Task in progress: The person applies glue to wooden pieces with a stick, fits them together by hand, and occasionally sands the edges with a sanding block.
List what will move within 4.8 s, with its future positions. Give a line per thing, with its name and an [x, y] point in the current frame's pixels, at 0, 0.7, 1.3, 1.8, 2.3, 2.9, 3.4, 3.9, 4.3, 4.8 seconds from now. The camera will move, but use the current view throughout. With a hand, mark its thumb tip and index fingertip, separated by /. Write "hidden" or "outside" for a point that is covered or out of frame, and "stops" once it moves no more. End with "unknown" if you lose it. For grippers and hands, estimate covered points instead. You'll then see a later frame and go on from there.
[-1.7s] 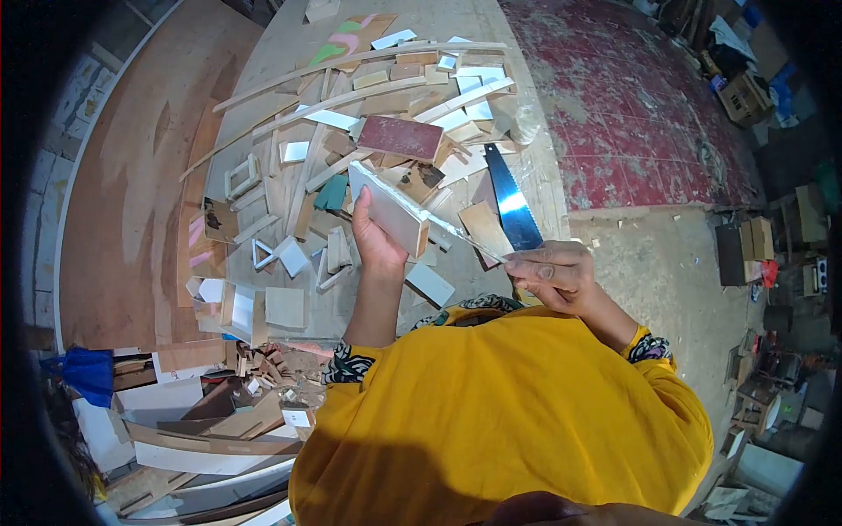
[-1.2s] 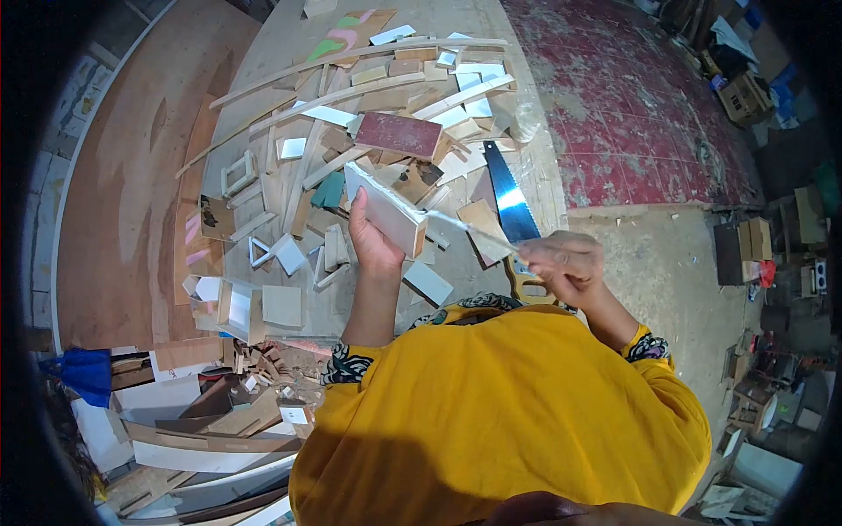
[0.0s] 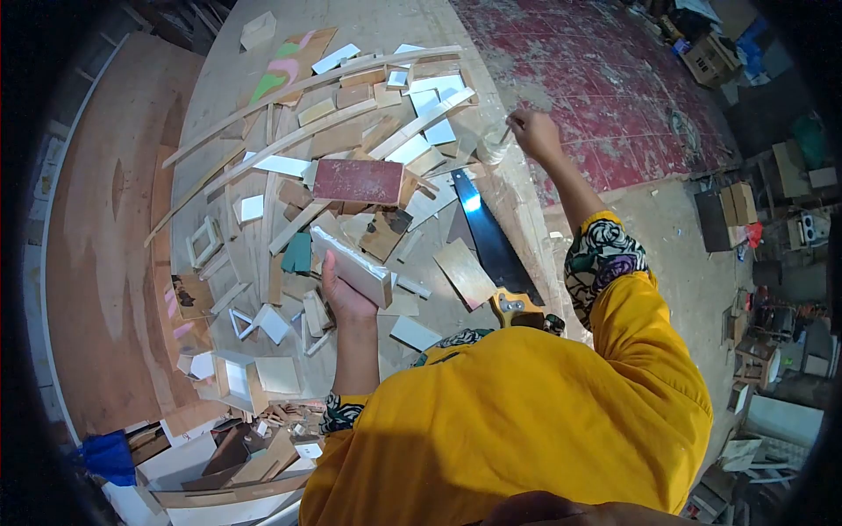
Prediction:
white-faced wooden block: [353, 267] [358, 260] [380, 287] [411, 312] [405, 301] [379, 288] [386, 275] [400, 274] [402, 291] [396, 291]
thin glue stick: [505, 135] [510, 135] [450, 270] [452, 274] [481, 245] [505, 136] [499, 139] [492, 184] [439, 239] [433, 274]
left hand: [326, 252]/[336, 238] [332, 246]/[344, 231] [338, 272]/[362, 252] [375, 298]/[398, 276] [368, 291]/[390, 272] [352, 272]/[369, 261] [356, 259]/[373, 249] [368, 256]/[389, 242] [364, 275]/[382, 256] [363, 276]/[382, 257]
right hand: [511, 122]/[511, 119] [527, 152]/[525, 144] [511, 232]/[497, 237] [511, 249]/[499, 255] [544, 239]/[528, 237] [508, 119]/[511, 118] [509, 141]/[508, 139] [553, 184]/[538, 177] [503, 223]/[485, 220] [498, 272]/[486, 268]

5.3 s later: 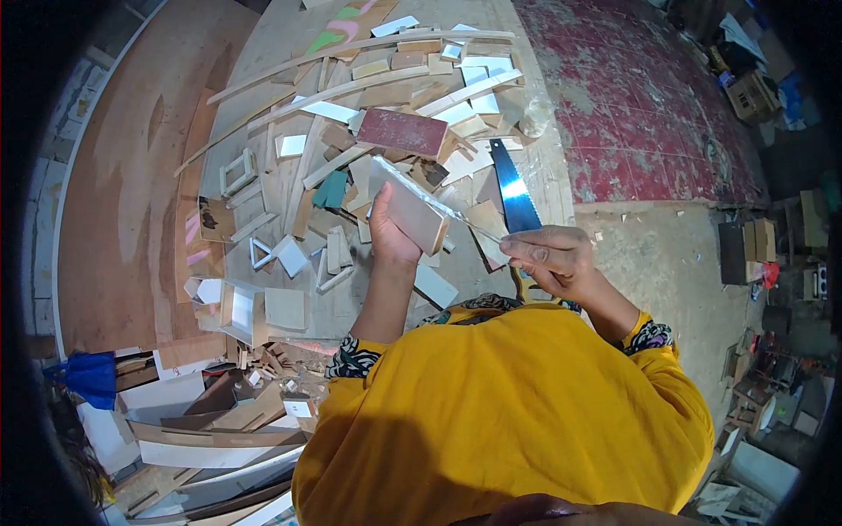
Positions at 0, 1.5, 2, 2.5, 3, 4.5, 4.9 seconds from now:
white-faced wooden block: [409, 206] [426, 208] [431, 215] [316, 190] [317, 133] [328, 92] [327, 93]
hand saw with yellow handle: [518, 212] [518, 212] [518, 212] [518, 212] [518, 212] [528, 224] [528, 228]
thin tan plywood piece: [487, 230] [487, 230] [482, 214] [417, 140] [405, 93] stops
left hand: [383, 184]/[398, 174] [416, 192]/[415, 190] [424, 208]/[415, 199] [307, 189]/[303, 182] [306, 133]/[303, 131] [309, 104]/[308, 109] [392, 295]/[376, 266]
right hand: [515, 260]/[506, 248] [528, 149]/[539, 125] [490, 244]/[499, 195] [427, 168]/[431, 116] [455, 148]/[459, 123] [533, 290]/[531, 271] [535, 314]/[534, 287]

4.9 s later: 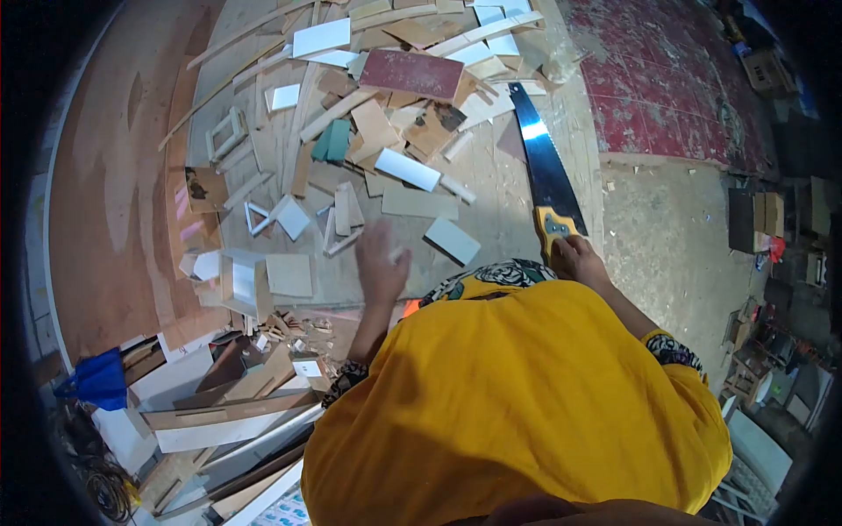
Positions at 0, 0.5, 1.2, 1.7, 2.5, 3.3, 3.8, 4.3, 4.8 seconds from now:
dark red sanding block: [410, 74] [410, 74] [410, 74] [410, 74] [410, 47] [398, 37] stops
long pale wooden strip: [446, 47] [446, 47] [446, 47] [446, 47] [446, 47] [392, 79] [389, 130] [398, 145] [485, 116]
small white rectangular piece: [453, 241] [445, 219] [343, 127] [340, 141] [293, 93] [297, 105] stops
left hand: [406, 253]/[388, 223] [448, 244]/[443, 213] [346, 137]/[320, 120] [347, 105]/[326, 84] [302, 90]/[276, 72] [332, 125]/[319, 123] [337, 232]/[342, 243] [369, 260]/[381, 268] [422, 239]/[408, 228]
right hand: [559, 272]/[559, 243] [556, 269]/[559, 248] [534, 279]/[541, 271] [527, 276]/[541, 269] [431, 73]/[439, 32] [466, 127]/[461, 97] [527, 255]/[527, 238] [527, 265]/[527, 240] [523, 285]/[537, 256]

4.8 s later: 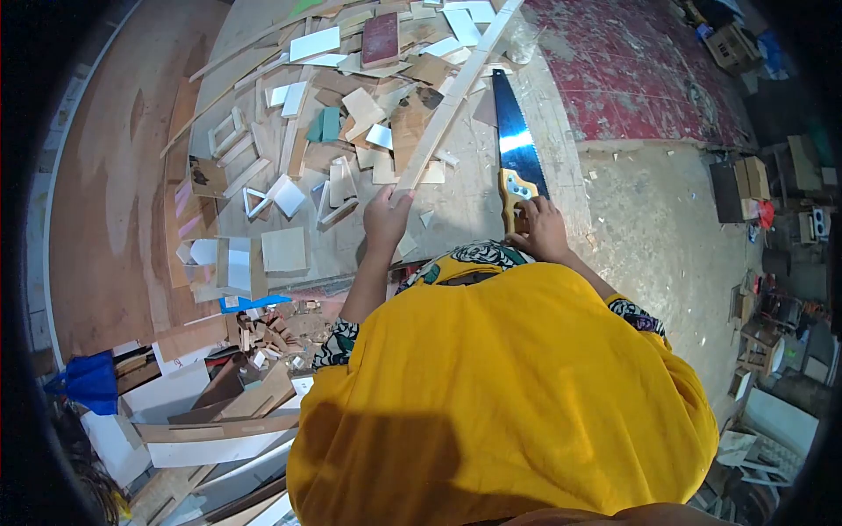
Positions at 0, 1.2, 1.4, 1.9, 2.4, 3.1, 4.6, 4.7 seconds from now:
long pale wooden strip: [459, 89] [559, 210] [545, 221] [549, 207] [528, 157] [496, 112] [527, 155] [526, 169]
left hand: [410, 193]/[397, 191] [450, 252]/[443, 241] [392, 219]/[381, 208] [409, 121]/[410, 109] [369, 49]/[339, 38] [341, 46]/[309, 32] [382, 131]/[356, 119] [362, 138]/[349, 128]
right hand: [513, 236]/[522, 205] [515, 235]/[518, 229] [535, 229]/[538, 219] [537, 202]/[547, 205] [527, 157]/[542, 163] [493, 113]/[493, 95] [510, 159]/[503, 141] [500, 174]/[490, 158]

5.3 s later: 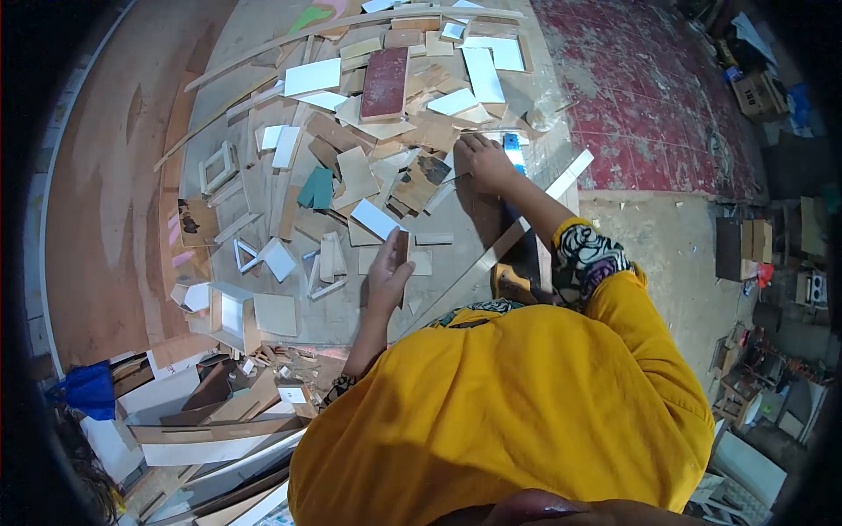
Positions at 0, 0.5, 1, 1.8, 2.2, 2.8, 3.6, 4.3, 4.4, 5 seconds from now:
dark red sanding block: [384, 84] [384, 84] [384, 84] [384, 84] [383, 83] [424, 77] stops
long pale wooden strip: [501, 247] [501, 247] [501, 247] [501, 247] [501, 247] [501, 247] [499, 236] [477, 216] [485, 215] [493, 214]
brown sandpaper sheet: [432, 130] [432, 130] [432, 130] hidden hidden hidden hidden [454, 268] [457, 280] [445, 256]
narrow beige plywood piece: [400, 250] [395, 252] [374, 260] [400, 249] [446, 251] [458, 257] [458, 257] hidden hidden hidden
white rectangular panel: [464, 160] [462, 213] stops
left hand: [409, 265]/[393, 229] [386, 241]/[397, 215] [360, 250]/[371, 223] [391, 241]/[400, 221] [426, 233]/[428, 216] [303, 240]/[302, 224] [411, 311]/[406, 292] [390, 286]/[384, 269] [397, 289]/[390, 274] [424, 279]/[431, 267]
right hand: [473, 165]/[466, 139] [481, 168]/[477, 177] [473, 232]/[474, 180] [444, 150]/[433, 130] [383, 104]/[409, 93] [444, 99]/[454, 79] [508, 289]/[511, 280] [483, 272]/[481, 267] [487, 282]/[492, 280] [495, 234]/[494, 224]

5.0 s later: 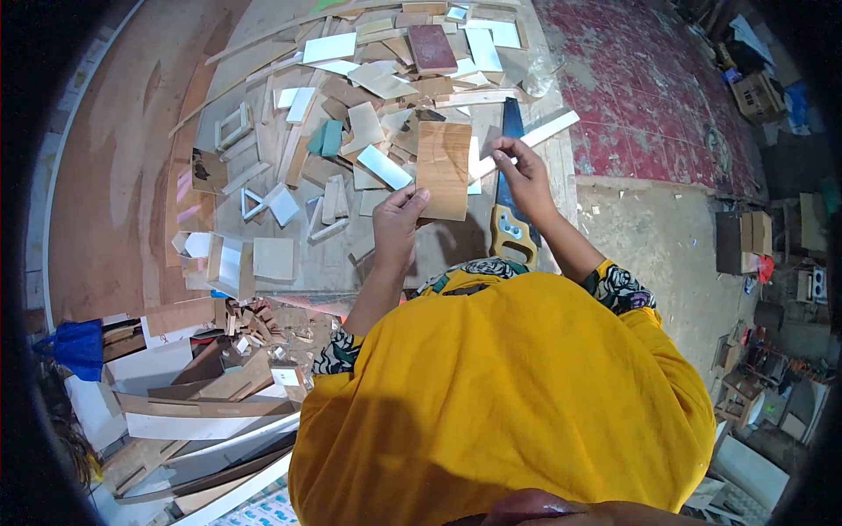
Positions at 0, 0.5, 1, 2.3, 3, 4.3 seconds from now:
white-faced wooden block: [329, 49] [329, 49] [329, 49] [334, 57] [382, 74] [357, 68]
dark red sanding block: [432, 49] [432, 49] [432, 49] [429, 31] [437, 31] [437, 31]
brown sandpaper sheet: [443, 170] [434, 153] [458, 165] [451, 161] stops
left hand: [423, 191]/[430, 185] [419, 181]/[429, 178] [373, 111]/[356, 96] [350, 70]/[310, 37] [388, 94]/[354, 41] [375, 83]/[335, 39]
right hand: [491, 156]/[489, 147] [455, 163]/[448, 161] [472, 173]/[468, 173] [432, 57]/[448, 33] [393, 52]/[380, 42] [571, 156]/[568, 162]

